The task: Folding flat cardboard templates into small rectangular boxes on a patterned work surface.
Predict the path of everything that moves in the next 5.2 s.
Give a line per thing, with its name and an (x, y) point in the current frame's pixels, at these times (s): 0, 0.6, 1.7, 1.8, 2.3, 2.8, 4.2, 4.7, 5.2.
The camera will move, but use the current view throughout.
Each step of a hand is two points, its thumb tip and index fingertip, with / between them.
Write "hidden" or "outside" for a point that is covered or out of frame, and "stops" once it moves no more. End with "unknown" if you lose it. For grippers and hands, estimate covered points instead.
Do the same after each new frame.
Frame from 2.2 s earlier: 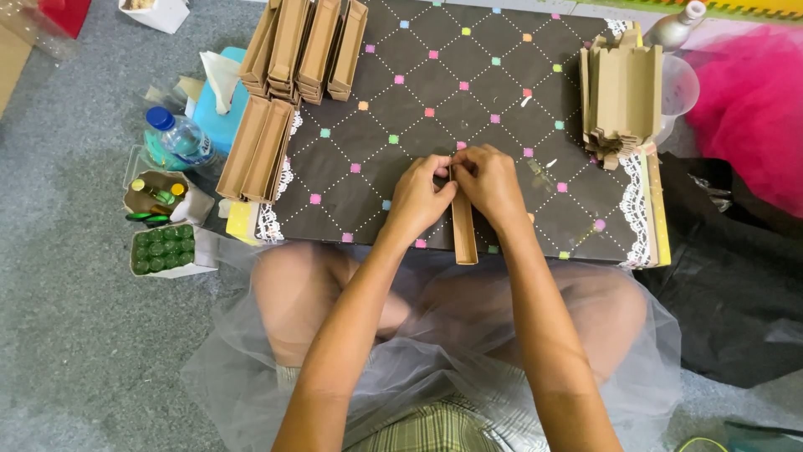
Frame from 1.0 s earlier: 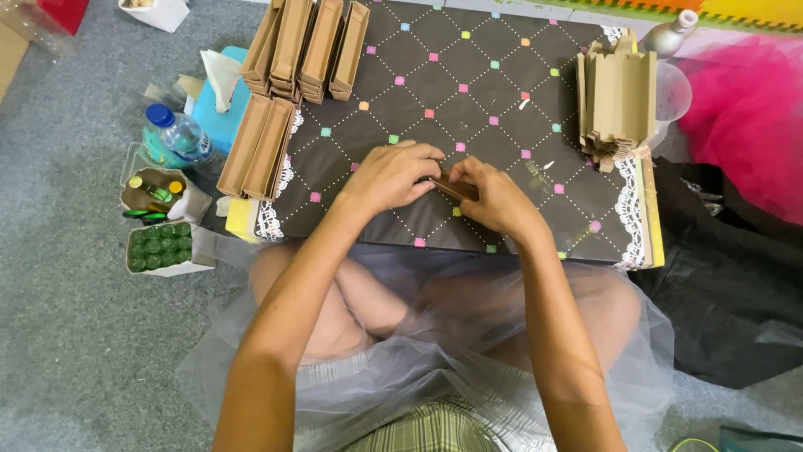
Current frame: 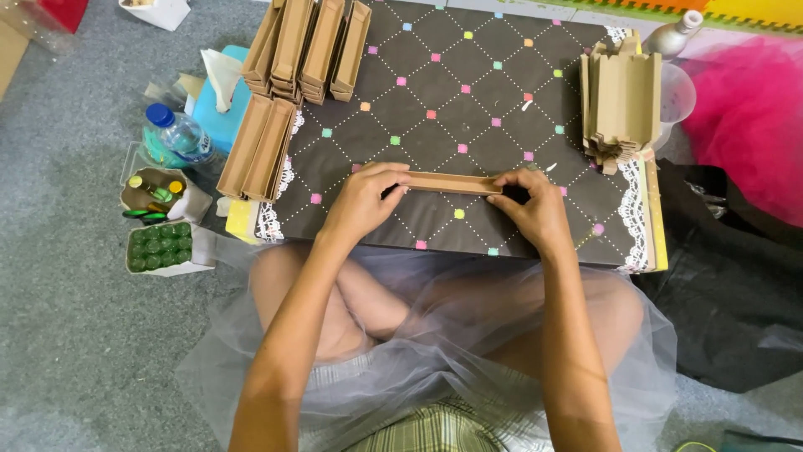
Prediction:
narrow brown cardboard box: (452, 183) (448, 188) (238, 147) stops
brown cardboard box template: (626, 98) (626, 98) (626, 98) (626, 98) (626, 98) (622, 84) (451, 190) (463, 194) (467, 190)
left hand: (401, 190)/(409, 186) (405, 196)/(413, 191) (235, 188)/(228, 181) (237, 185)/(229, 177) (330, 189)/(329, 172) (484, 215)/(487, 203) (443, 216)/(445, 212) (444, 220)/(443, 215) (442, 211)/(445, 208)
right hand: (491, 202)/(497, 185) (487, 204)/(490, 197) (480, 200)/(485, 186) (481, 199)/(486, 185) (505, 171)/(508, 163) (592, 114)/(601, 119) (470, 222)/(471, 217) (483, 229)/(500, 214) (492, 218)/(500, 218)

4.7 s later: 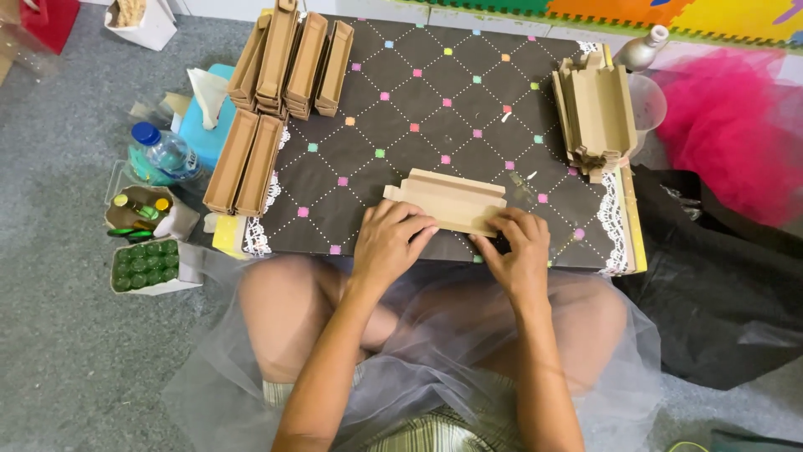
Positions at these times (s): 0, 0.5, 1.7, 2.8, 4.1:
left hand: (434, 230)/(433, 224) (432, 221)/(434, 217) (436, 214)/(429, 210) (431, 220)/(430, 226) (459, 260)/(452, 219)
right hand: (472, 237)/(487, 222) (481, 227)/(488, 226) (491, 216)/(494, 208) (459, 226)/(460, 221) (457, 230)/(452, 223)

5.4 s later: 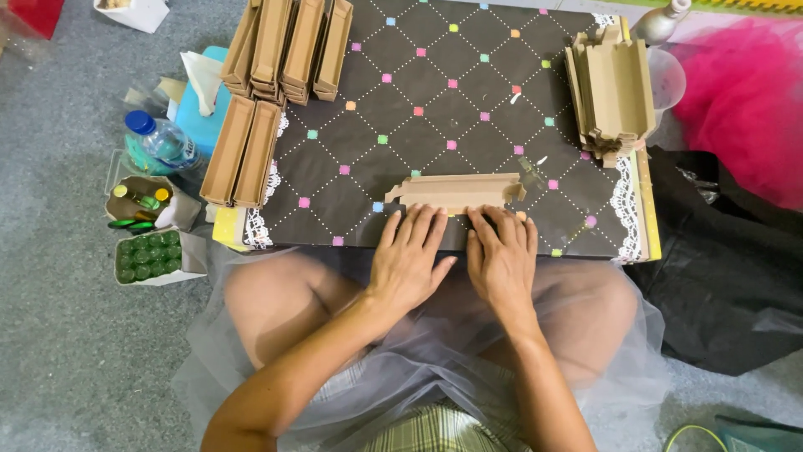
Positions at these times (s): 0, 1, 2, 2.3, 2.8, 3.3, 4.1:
left hand: (452, 257)/(442, 209) (435, 209)/(430, 207) (422, 197)/(431, 170) (418, 183)/(425, 174) (427, 165)/(442, 156) (435, 164)/(442, 158) (440, 170)/(441, 183)
right hand: (469, 230)/(470, 207) (486, 214)/(493, 211) (490, 192)/(497, 162) (482, 188)/(478, 167) (471, 181)/(471, 167) (470, 184)/(474, 174) (465, 173)/(459, 176)

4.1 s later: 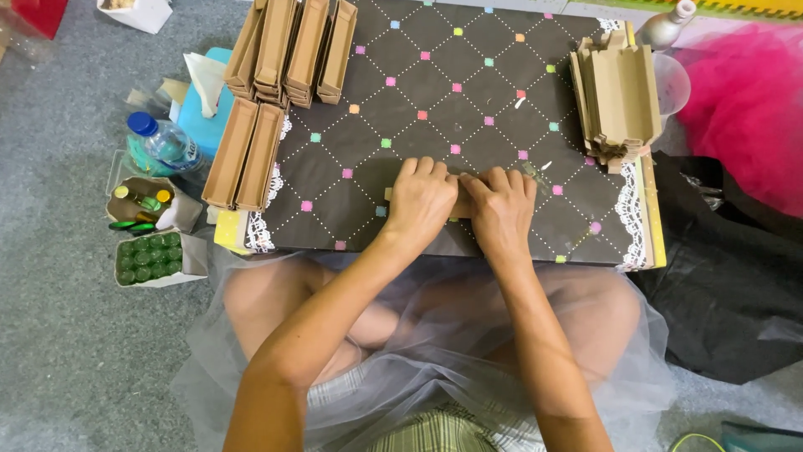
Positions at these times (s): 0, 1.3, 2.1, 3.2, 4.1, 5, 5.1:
left hand: (442, 175)/(443, 187) (453, 212)/(426, 176) (448, 198)/(456, 181) (456, 226)/(432, 191) (452, 208)/(445, 206) stops
right hand: (467, 178)/(461, 180) (461, 200)/(484, 177) (477, 187)/(472, 184) (464, 215)/(476, 193) (463, 209)/(465, 207) (465, 199)/(469, 193) (466, 201)/(470, 196)

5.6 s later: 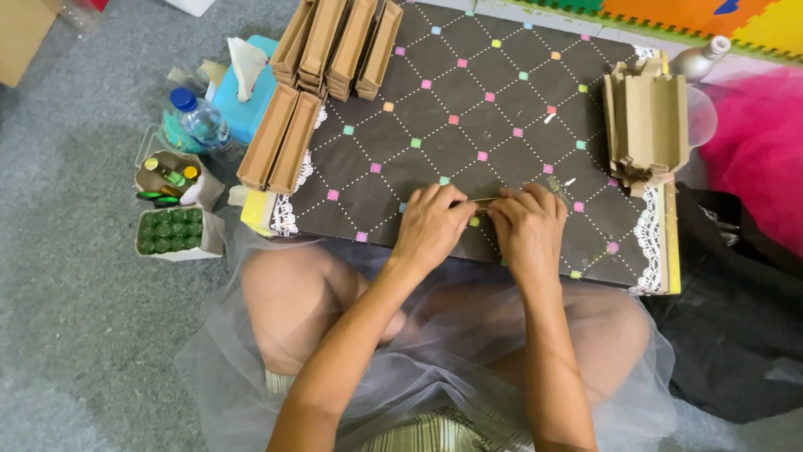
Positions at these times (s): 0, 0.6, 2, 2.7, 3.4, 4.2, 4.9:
brown cardboard box template: (483, 205) (480, 224) (483, 228) (483, 231) (483, 232) (478, 202) (475, 214)
left hand: (469, 213)/(472, 209) (484, 224)/(483, 203) (475, 206)/(482, 171) (475, 210)/(485, 175) (479, 210)/(487, 175) (458, 206)/(467, 181) (465, 225)/(466, 219)
right hand: (488, 212)/(492, 208) (494, 197)/(508, 177) (500, 193)/(503, 177) (490, 183)/(493, 179) (495, 181)/(495, 180) (483, 220)/(483, 173) (474, 224)/(480, 214)

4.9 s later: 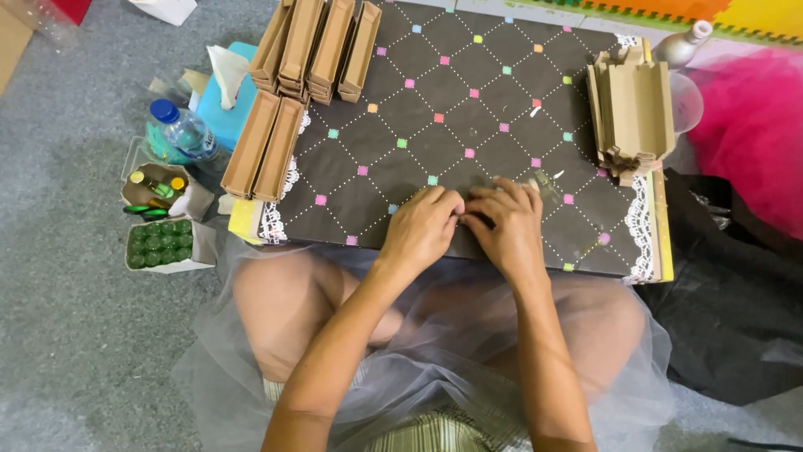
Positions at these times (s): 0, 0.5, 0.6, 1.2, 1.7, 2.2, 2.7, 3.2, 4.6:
left hand: (454, 222)/(454, 215) (468, 233)/(464, 199) (465, 215)/(468, 196) (466, 202)/(472, 166) (469, 202)/(471, 165) (466, 203)/(473, 166) (467, 203)/(473, 166) (467, 205)/(473, 169) (449, 206)/(449, 202)
right hand: (463, 220)/(469, 209) (478, 187)/(493, 172) (476, 188)/(491, 168) (485, 177)/(482, 168) (490, 169)/(484, 165) (482, 173)/(482, 172) (485, 175)/(480, 171) (475, 173)/(477, 167) (481, 213)/(484, 211)

